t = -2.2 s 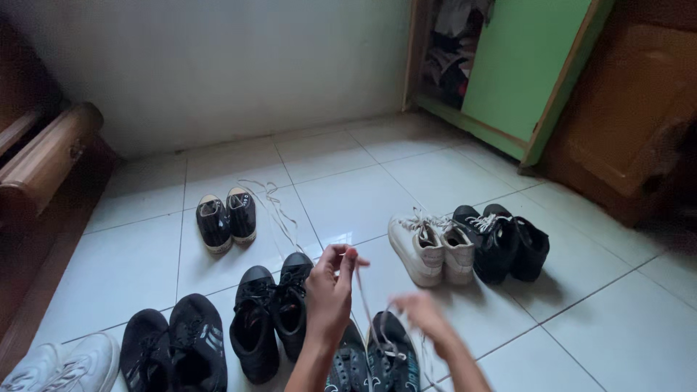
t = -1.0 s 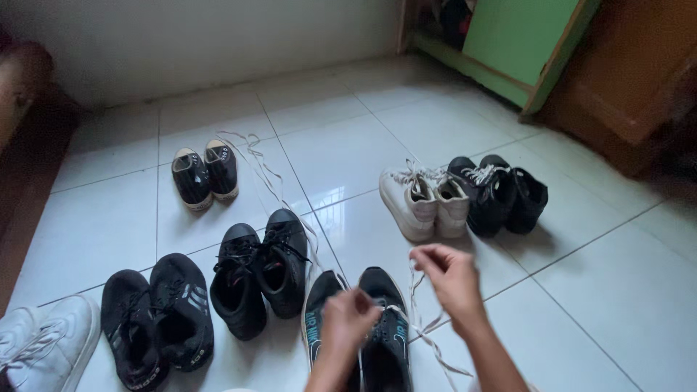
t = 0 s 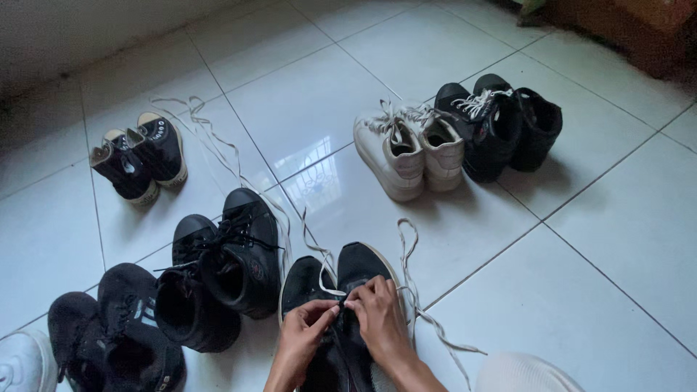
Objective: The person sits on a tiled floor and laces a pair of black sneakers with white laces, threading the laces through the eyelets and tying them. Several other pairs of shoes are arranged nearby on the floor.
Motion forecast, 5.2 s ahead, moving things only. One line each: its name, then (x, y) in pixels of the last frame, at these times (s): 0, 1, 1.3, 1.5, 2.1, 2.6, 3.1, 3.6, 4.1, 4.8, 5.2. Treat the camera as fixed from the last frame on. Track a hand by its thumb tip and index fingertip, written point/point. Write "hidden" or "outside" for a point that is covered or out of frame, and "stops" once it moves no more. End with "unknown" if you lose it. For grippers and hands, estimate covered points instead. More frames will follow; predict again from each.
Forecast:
black Nike sneaker with teal lettering: (372, 321) (363, 324) (359, 325) (359, 326) (348, 328) (345, 327) (340, 329) (339, 328) (345, 326) (345, 330) (343, 336)
left hand: (336, 310)/(339, 308) (355, 343)/(354, 310) (352, 342)/(350, 309) (353, 342)/(351, 309) (336, 309)/(331, 298) (335, 309)/(333, 300) (334, 311)/(335, 303) (330, 308)/(331, 302) (337, 311)/(337, 310) (337, 315)/(329, 314) (326, 318)/(324, 316)
right hand: (351, 302)/(355, 301) (354, 303)/(354, 300) (350, 301)/(351, 299) (352, 300)/(353, 297) (348, 301)/(348, 303) (350, 304)/(351, 301) (343, 304)/(348, 302) (354, 300)/(347, 305) (347, 303)/(345, 304) (348, 302)/(342, 308) (340, 301)/(351, 302)

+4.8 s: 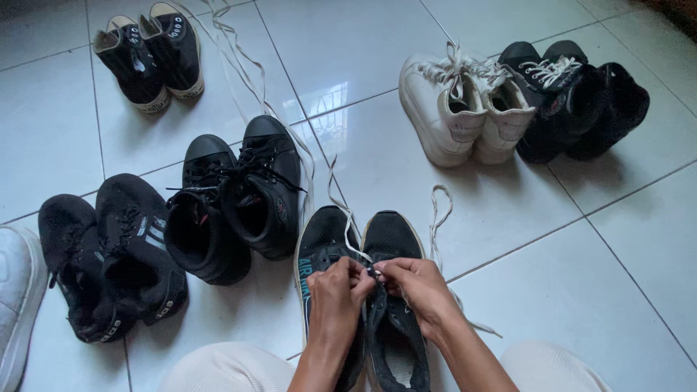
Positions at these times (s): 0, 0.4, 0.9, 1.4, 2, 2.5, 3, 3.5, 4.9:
white shoelace: (370, 265) (369, 267) (372, 265) (373, 265) (377, 263) (363, 260) (358, 280) (362, 279) (400, 287)
left hand: (370, 277)/(361, 275) (359, 279)/(355, 275) (363, 273)/(359, 270) (367, 273)/(366, 268) (373, 274)/(363, 268) (319, 252)/(319, 252) (254, 287)/(253, 286) (350, 271)/(349, 279) (415, 301)/(410, 291)
right hand: (381, 266)/(372, 270) (379, 265)/(386, 267) (378, 273)/(379, 270) (375, 273)/(371, 270) (378, 275)/(374, 254) (377, 280)/(376, 256) (373, 279)/(393, 251) (369, 262)/(377, 257) (426, 281)/(425, 269)

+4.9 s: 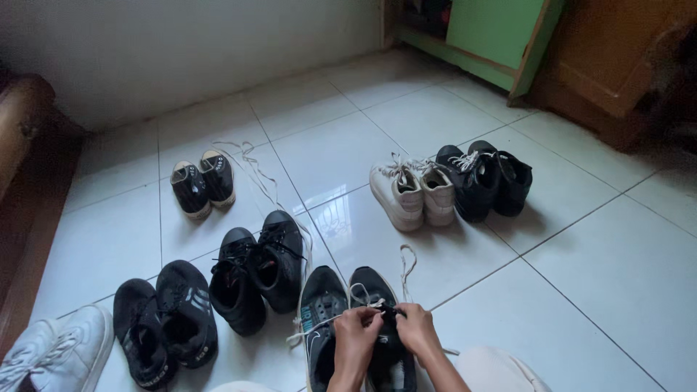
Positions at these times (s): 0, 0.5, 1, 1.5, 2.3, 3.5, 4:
left hand: (378, 314)/(376, 311) (384, 305)/(381, 303) (387, 306)/(385, 304) (385, 307)/(384, 300) (322, 314)/(316, 323) (343, 317)/(348, 318) (346, 316)/(349, 315)
right hand: (399, 315)/(398, 308) (402, 318)/(396, 307) (399, 318)/(395, 305) (391, 304)/(394, 307) (506, 284)/(508, 286) (362, 312)/(365, 311) (355, 315)/(360, 314)

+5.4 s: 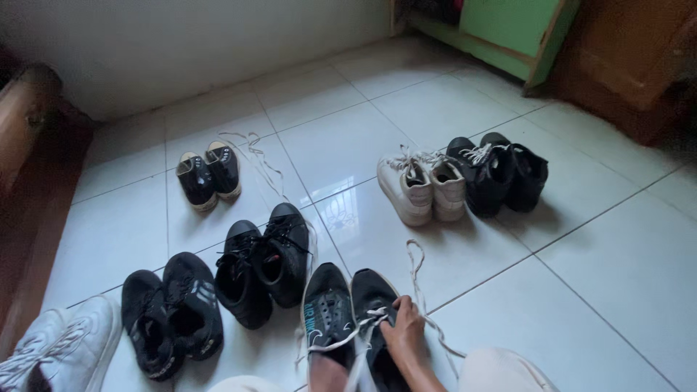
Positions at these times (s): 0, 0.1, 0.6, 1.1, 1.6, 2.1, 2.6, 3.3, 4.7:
white shoelace: (370, 318) (370, 319) (374, 318) (361, 322) (357, 326) (362, 326) (380, 314) (383, 302) (384, 306)
left hand: (283, 350)/(280, 345) (305, 353)/(301, 346) (354, 319)/(350, 319) (268, 289)/(291, 298) (321, 315)/(324, 306) outside/(317, 382) (387, 323)/(383, 322) (389, 308)/(386, 309) (394, 315)/(377, 309)
right hand: (383, 322)/(397, 304) (385, 326)/(397, 305) (390, 329)/(402, 311) (383, 335)/(393, 329) (392, 345)/(398, 335) (390, 347)/(398, 338) (410, 325)/(408, 318) (409, 318)/(407, 313) (398, 312)/(398, 314)

